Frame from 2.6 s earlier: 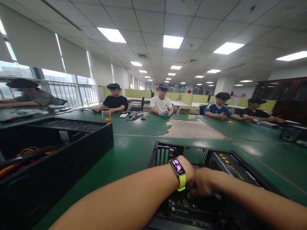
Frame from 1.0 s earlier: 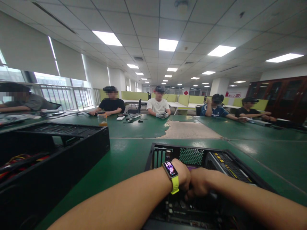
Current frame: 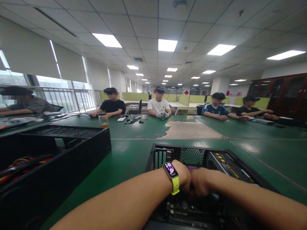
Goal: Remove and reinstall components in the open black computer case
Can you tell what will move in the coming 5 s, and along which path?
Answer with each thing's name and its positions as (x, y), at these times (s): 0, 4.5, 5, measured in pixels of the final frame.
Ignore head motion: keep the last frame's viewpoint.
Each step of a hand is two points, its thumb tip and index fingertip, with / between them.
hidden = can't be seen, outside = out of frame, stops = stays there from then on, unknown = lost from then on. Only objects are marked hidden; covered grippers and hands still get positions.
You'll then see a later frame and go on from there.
open black computer case with yellow-labelled power supply: (205, 194) (198, 194) (184, 174)
left hand: (187, 197)/(186, 182) (152, 146)/(154, 150) (137, 163)/(140, 165)

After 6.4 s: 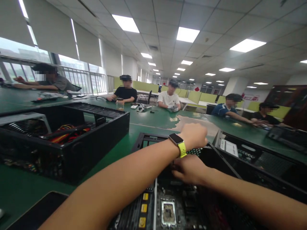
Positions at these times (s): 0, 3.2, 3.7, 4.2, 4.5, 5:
open black computer case with yellow-labelled power supply: (182, 192) (185, 197) (183, 168) (181, 154) (184, 143) (183, 133)
left hand: (205, 140)/(199, 137) (178, 207)/(173, 192) unknown
right hand: (172, 171)/(174, 167) (185, 208)/(174, 179) unknown

